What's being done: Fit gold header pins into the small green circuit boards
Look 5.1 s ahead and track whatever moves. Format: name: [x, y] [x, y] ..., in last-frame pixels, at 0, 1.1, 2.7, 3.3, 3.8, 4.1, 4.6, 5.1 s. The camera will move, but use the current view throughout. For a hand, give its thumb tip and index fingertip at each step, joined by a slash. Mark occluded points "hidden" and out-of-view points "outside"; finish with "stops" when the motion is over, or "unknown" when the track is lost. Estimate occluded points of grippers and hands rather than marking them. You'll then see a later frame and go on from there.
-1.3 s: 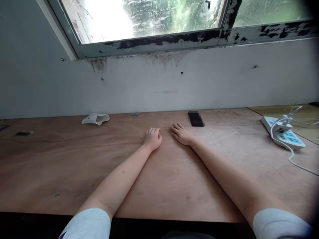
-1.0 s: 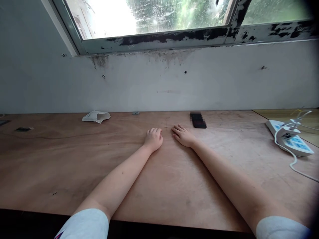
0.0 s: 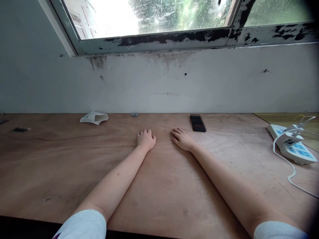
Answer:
small green circuit board: hidden hidden [86, 136] [148, 134] [166, 141] [166, 142] stops
left hand: [152, 135]/[150, 134] [153, 135]/[151, 134] [90, 136]/[83, 137] [148, 136]/[148, 134] [167, 143]/[167, 138] [168, 145]/[168, 140] [169, 147]/[169, 141] [170, 147]/[169, 142]
right hand: [172, 138]/[170, 132] [170, 137]/[175, 128] [182, 134]/[180, 127] [177, 135]/[175, 129] [177, 135]/[173, 133] [175, 138]/[171, 136] [171, 136]/[171, 140] [170, 138]/[172, 141]

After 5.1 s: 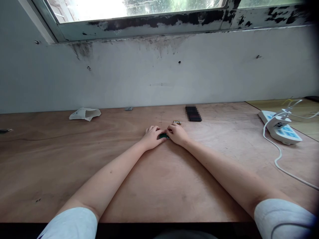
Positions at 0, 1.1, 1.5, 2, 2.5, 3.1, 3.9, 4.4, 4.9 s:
right hand: [167, 130]/[168, 133] [166, 133]/[165, 134] [167, 134]/[165, 135] [167, 133]/[167, 134] [167, 135]/[166, 134] [166, 136]/[164, 135] [168, 137]/[165, 136] stops

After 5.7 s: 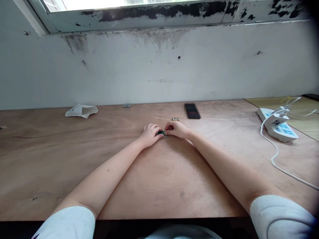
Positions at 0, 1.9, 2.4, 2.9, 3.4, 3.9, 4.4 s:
small green circuit board: [161, 133] [262, 153] hidden hidden hidden hidden hidden
small green circuit board: hidden [65, 135] [65, 135] [65, 135] [65, 135] [70, 133] [129, 129]
left hand: [164, 135]/[163, 131] [158, 126]/[158, 130] [158, 126]/[158, 131] [157, 126]/[157, 130] [105, 130]/[103, 129] [76, 133]/[68, 135] [133, 128]/[127, 128]
right hand: [165, 133]/[167, 130] [266, 157]/[261, 153] unknown

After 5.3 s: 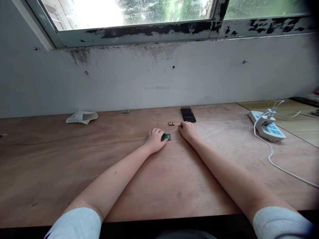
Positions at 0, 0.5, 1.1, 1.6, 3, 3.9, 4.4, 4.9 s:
gold header pin: [179, 125] [173, 129] [169, 134] stops
right hand: [181, 126]/[180, 127] [175, 127]/[173, 125] [170, 133]/[169, 131] [170, 133]/[168, 133] [168, 134]/[167, 134] [170, 132]/[168, 132] [168, 134]/[168, 134] [168, 134]/[168, 136]

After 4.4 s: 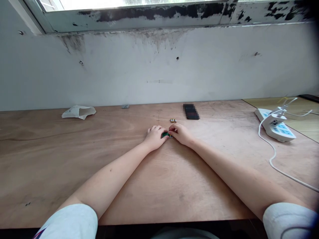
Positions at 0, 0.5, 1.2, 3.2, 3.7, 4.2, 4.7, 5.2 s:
left hand: [169, 136]/[168, 133] [169, 136]/[168, 133] [169, 136]/[168, 132] [147, 126]/[148, 127] [147, 127]/[148, 128] [148, 127]/[149, 128] [151, 128]/[152, 127] [152, 128]/[152, 128]

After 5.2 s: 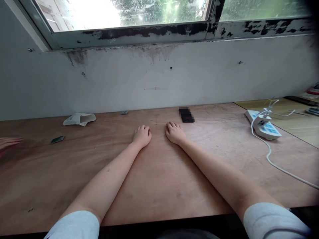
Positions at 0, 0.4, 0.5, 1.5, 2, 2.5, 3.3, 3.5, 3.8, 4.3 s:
small green circuit board: [57, 139] [57, 139] [57, 139] [118, 130] [168, 135] [166, 133] [165, 133] stops
gold header pin: hidden hidden hidden hidden hidden [171, 126] [171, 126] [168, 129] [167, 132] [166, 132]
left hand: [150, 132]/[151, 132] [96, 133]/[91, 131] [87, 135]/[78, 134] [118, 133]/[116, 133] [167, 137]/[166, 134] [166, 136]/[165, 134] stops
right hand: [167, 130]/[167, 125] [167, 130]/[166, 125] [167, 130]/[166, 125] [167, 130]/[167, 125] [175, 127]/[174, 127] [172, 127]/[168, 123] [170, 126]/[168, 125] [169, 129]/[167, 127] [168, 132]/[169, 130] [168, 132]/[167, 132]

